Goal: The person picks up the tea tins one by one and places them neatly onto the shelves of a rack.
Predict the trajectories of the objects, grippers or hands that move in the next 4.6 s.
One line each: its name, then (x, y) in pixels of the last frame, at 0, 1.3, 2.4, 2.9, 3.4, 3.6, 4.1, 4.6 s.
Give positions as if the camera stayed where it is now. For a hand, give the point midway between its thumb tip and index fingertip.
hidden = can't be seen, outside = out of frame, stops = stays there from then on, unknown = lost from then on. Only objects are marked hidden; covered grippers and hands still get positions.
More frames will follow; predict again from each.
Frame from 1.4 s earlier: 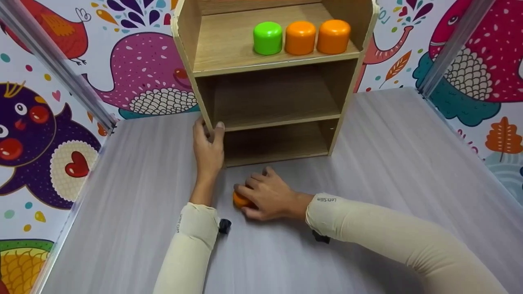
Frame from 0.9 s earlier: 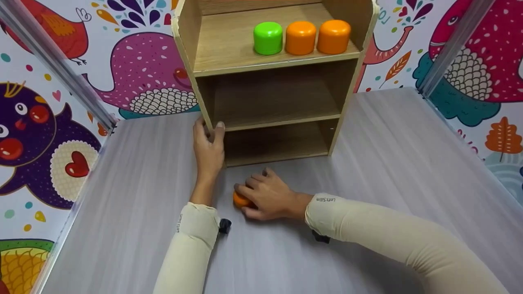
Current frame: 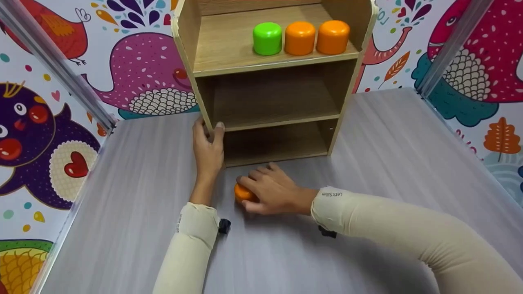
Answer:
orange tea tin: (245, 192) (245, 167) (245, 141) (244, 133) (245, 117) (244, 99) (241, 67) (237, 52)
right hand: (241, 195) (239, 169) (239, 144) (237, 134) (238, 116) (236, 100) (233, 69) (228, 52)

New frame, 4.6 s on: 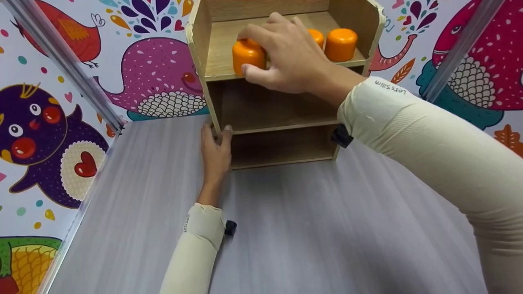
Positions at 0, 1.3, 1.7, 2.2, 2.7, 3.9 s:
orange tea tin: (248, 58) (239, 50) stops
right hand: (240, 57) (232, 47) (232, 50) (232, 51) (245, 26) outside

